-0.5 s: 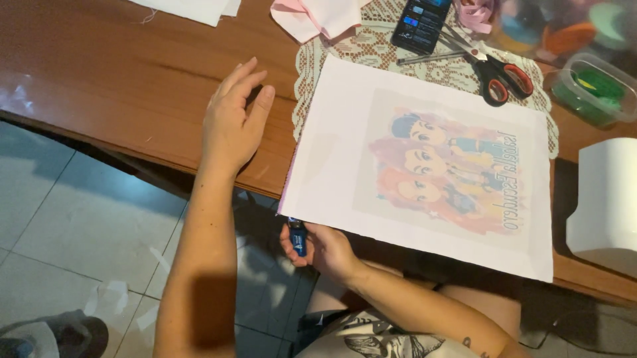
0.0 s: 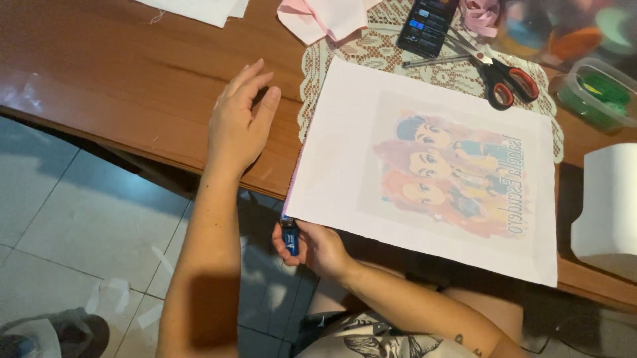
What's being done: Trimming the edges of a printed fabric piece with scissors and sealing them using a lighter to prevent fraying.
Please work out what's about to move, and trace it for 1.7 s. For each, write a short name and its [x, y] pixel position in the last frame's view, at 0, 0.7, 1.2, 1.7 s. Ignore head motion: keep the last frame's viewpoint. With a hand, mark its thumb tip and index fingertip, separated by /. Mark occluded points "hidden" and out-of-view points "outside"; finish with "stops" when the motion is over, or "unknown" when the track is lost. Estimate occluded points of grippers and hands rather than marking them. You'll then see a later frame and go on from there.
small dark lighter: [290, 238] [280, 97] [204, 80] [204, 80]
left hand: [275, 91]/[275, 75] [230, 82]/[222, 60] [283, 111]/[292, 93] [576, 198]/[551, 181]
right hand: [297, 218]/[275, 236] [296, 106]/[297, 101] [431, 230]/[426, 202] outside

